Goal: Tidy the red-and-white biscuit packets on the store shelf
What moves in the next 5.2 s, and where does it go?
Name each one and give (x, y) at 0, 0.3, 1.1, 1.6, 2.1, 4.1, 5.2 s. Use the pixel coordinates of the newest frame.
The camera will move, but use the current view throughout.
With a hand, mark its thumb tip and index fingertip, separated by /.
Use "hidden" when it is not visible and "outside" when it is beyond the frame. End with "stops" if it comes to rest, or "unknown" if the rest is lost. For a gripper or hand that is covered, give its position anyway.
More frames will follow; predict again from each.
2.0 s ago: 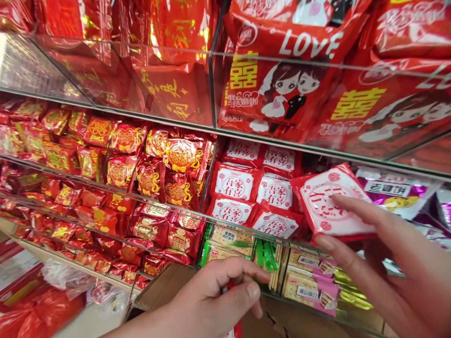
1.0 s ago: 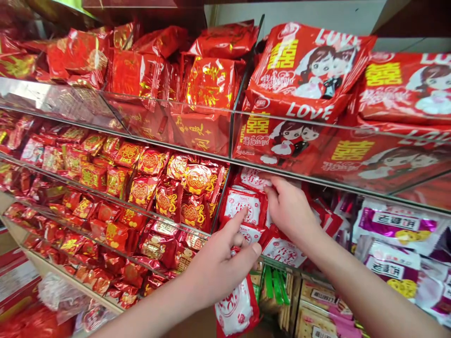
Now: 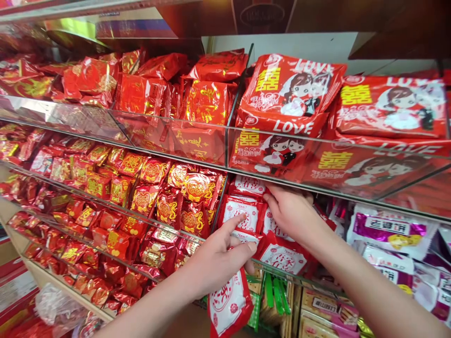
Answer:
red-and-white biscuit packet: (229, 300) (230, 301) (228, 302) (227, 303) (227, 301) (224, 324) hidden
left hand: (256, 241)/(243, 217) (257, 241)/(242, 217) (258, 244)/(244, 218) (257, 244)/(243, 217) (256, 243)/(242, 216) (228, 283)/(241, 265) (236, 257)/(238, 226)
right hand: (268, 194)/(261, 182) (269, 192)/(262, 185) (260, 192)/(258, 181) (260, 188)/(261, 181) (268, 207)/(261, 194) unknown

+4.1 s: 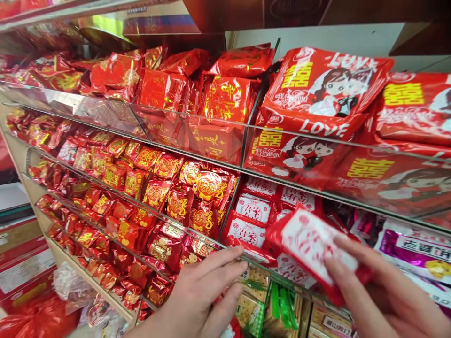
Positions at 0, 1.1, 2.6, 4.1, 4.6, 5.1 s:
red-and-white biscuit packet: (230, 330) hidden hidden (216, 274) hidden hidden
red-and-white biscuit packet: hidden hidden (258, 211) (257, 213) (254, 213) (261, 201)
red-and-white biscuit packet: hidden hidden hidden (341, 292) (288, 245) (296, 238)
left hand: (235, 287)/(251, 270) (244, 261)/(248, 229) (253, 247)/(256, 218) (257, 239)/(254, 200) (248, 237)/(256, 214) (238, 268)/(247, 230)

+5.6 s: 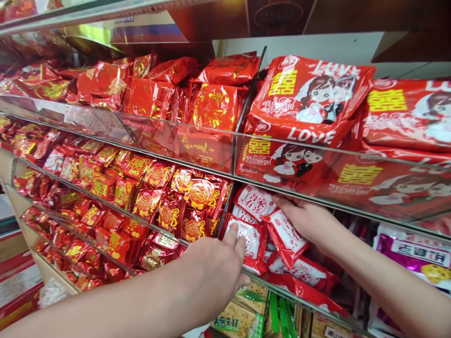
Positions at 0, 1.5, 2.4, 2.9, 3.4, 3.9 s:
red-and-white biscuit packet: (254, 203) (245, 238) stops
red-and-white biscuit packet: (285, 235) (339, 331) (291, 259) (342, 303) (352, 309) (362, 315)
red-and-white biscuit packet: (288, 232) (288, 232) (288, 232) (288, 232) (291, 241) (295, 250)
left hand: (243, 273)/(244, 244) (223, 254)/(228, 261) (227, 259)/(236, 248) (225, 271)/(239, 247) (245, 286)/(254, 253) (243, 289)/(253, 255)
right hand: (275, 193)/(268, 192) (294, 258)/(294, 263) (262, 224)/(263, 233) (288, 238)/(280, 233) unknown

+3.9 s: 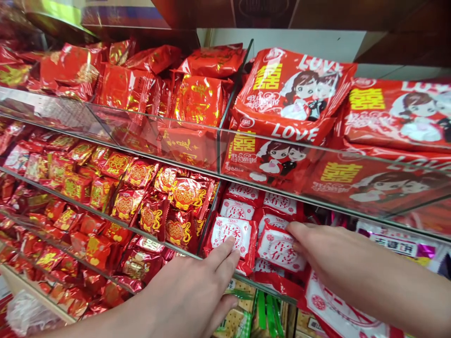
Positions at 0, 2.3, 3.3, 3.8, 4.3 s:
red-and-white biscuit packet: hidden hidden outside (232, 312) (253, 257)
red-and-white biscuit packet: (342, 312) hidden (291, 259) stops
red-and-white biscuit packet: (281, 249) (278, 227) stops
left hand: (229, 292)/(240, 256) (244, 290)/(250, 266) (241, 276)/(240, 277) (238, 288)/(227, 237) (226, 279)/(225, 255)

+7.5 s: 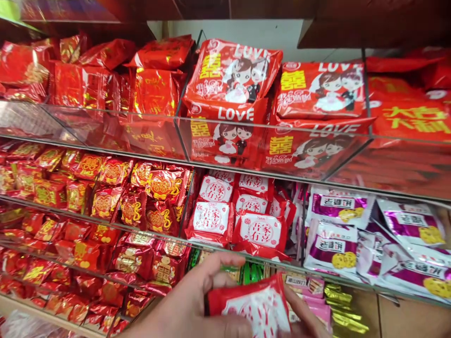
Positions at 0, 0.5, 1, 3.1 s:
red-and-white biscuit packet: (252, 312) (311, 300) (300, 255) hidden
left hand: (258, 322)/(244, 262) (280, 301)/(279, 270) (293, 264)/(284, 256) (283, 187)/(289, 183)

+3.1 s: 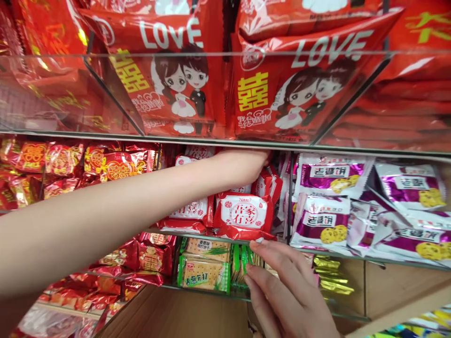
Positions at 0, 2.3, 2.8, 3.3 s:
red-and-white biscuit packet: (244, 213) (239, 215) (251, 193) (266, 168)
left hand: (266, 162)/(274, 158) (233, 176)/(252, 169) (257, 169)/(268, 151) (254, 176)/(255, 172)
right hand: (258, 277)/(249, 270) (262, 224)/(256, 223) unknown

